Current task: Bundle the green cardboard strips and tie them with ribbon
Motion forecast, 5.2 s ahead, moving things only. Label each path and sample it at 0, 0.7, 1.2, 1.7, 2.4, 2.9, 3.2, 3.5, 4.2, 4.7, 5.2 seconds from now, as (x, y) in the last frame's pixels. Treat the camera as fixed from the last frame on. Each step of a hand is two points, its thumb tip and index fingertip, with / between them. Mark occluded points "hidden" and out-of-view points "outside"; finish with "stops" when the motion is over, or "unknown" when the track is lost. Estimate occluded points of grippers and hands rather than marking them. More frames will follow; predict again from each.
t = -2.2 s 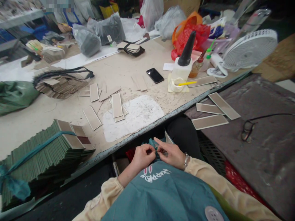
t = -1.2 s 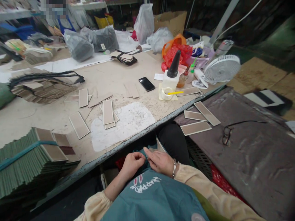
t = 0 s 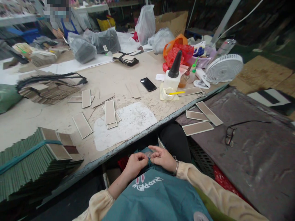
teal fabric ribbon: (149, 156) (148, 156) (148, 156) (147, 157) (147, 155) (147, 155) (147, 154) (151, 160) (149, 153) (142, 150) (128, 123)
left hand: (148, 161)/(148, 163) (147, 160)/(147, 162) (146, 160)/(146, 162) (146, 161)/(147, 164) (145, 159)/(147, 161) (144, 158)/(145, 159) (144, 158)/(146, 160) (144, 158)/(145, 159) (138, 151)/(138, 153) (106, 141)/(107, 140) (91, 134)/(89, 133)
right hand: (151, 161)/(148, 148) (152, 160)/(144, 151) (151, 161)/(146, 148) (151, 161)/(144, 149) (150, 156)/(148, 159) (152, 155)/(149, 151) (150, 156)/(148, 157) (152, 154)/(150, 159) (149, 150)/(151, 156) (171, 124)/(171, 123) unknown

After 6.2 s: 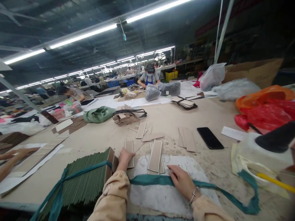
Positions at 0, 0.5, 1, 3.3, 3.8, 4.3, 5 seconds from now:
teal fabric ribbon: (177, 182) (195, 178) stops
stack of green and tan cardboard strips: (155, 157) (155, 157) (163, 157) (179, 153) (188, 151) (182, 154) (170, 155)
green and tan cardboard strip: (130, 153) (153, 152) hidden hidden hidden hidden hidden
small pile of green and tan cardboard strips: (141, 130) (141, 130) (141, 130) (144, 123) (172, 142) (171, 148) hidden
left hand: (134, 154)/(126, 150) (156, 149)/(156, 150) (163, 154)/(155, 147) (146, 124)/(144, 123) (169, 150)/(168, 146) (170, 152)/(171, 148) (180, 163)/(174, 146)
right hand: (170, 173)/(165, 167) (173, 170)/(168, 164) (171, 167)/(170, 159) (179, 157)/(175, 153) (185, 154)/(182, 149) (182, 159)/(185, 152) (178, 166)/(175, 153)

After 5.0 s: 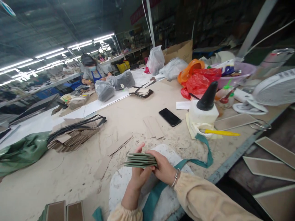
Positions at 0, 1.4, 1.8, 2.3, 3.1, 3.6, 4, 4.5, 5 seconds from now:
stack of green and tan cardboard strips: (141, 160) outside outside hidden outside outside outside outside outside
green and tan cardboard strip: (277, 204) (277, 204) (277, 204) (277, 204) (277, 204) (277, 204) outside outside outside
left hand: (152, 165)/(141, 147) outside outside unknown
right hand: (153, 166)/(145, 154) outside/(151, 201) unknown

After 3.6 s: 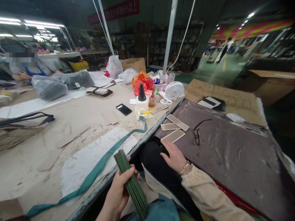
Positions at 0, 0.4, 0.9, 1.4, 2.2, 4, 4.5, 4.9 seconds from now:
stack of green and tan cardboard strips: (131, 183) (136, 172) (141, 164) (144, 162) (144, 163) (146, 160) (148, 159) (148, 159)
green and tan cardboard strip: (173, 136) (173, 137) (173, 136) (177, 143) hidden hidden hidden hidden
green and tan cardboard strip: (177, 122) (177, 122) (177, 122) (177, 122) (177, 122) (153, 150) (150, 157) hidden
left hand: (134, 169)/(129, 159) (138, 159)/(133, 153) (143, 153)/(137, 147) (148, 152)/(141, 144) (145, 152)/(143, 147) (133, 145)/(143, 144) (139, 148)/(144, 149) (135, 148)/(144, 144)
right hand: (163, 154)/(160, 143) (170, 147)/(166, 138) (171, 144)/(167, 138) (175, 136)/(174, 131) (142, 147)/(138, 147) (157, 154)/(155, 153) (155, 161)/(152, 159) (157, 163)/(155, 159)

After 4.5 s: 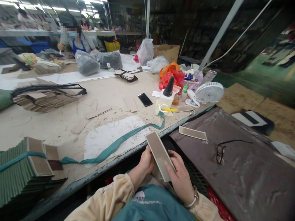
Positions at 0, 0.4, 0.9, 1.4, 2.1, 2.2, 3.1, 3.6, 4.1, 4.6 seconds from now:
stack of green and tan cardboard strips: (160, 158) (161, 158) (159, 157) (155, 158) (153, 160) (155, 161) (160, 164) (159, 163) (157, 161) (155, 162)
green and tan cardboard strip: (193, 133) (193, 133) (193, 133) (190, 132) (196, 138) (199, 140) (186, 140) (178, 155) (171, 159) (167, 160)
left hand: (153, 143)/(157, 146) (150, 142)/(159, 141) (154, 147)/(153, 146) (148, 143)/(154, 142) (149, 144)/(157, 143) (149, 145)/(157, 143) (154, 148)/(157, 148) (156, 153)/(156, 147) (150, 146)/(156, 147) (145, 143)/(157, 143)
right hand: (168, 163)/(165, 159) (168, 165)/(167, 160) (163, 170)/(161, 158) (191, 133)/(191, 126) (196, 139)/(195, 138) (198, 141)/(197, 138) (183, 145)/(183, 139) (178, 147)/(183, 133) (172, 150)/(173, 138) (168, 152)/(169, 140)

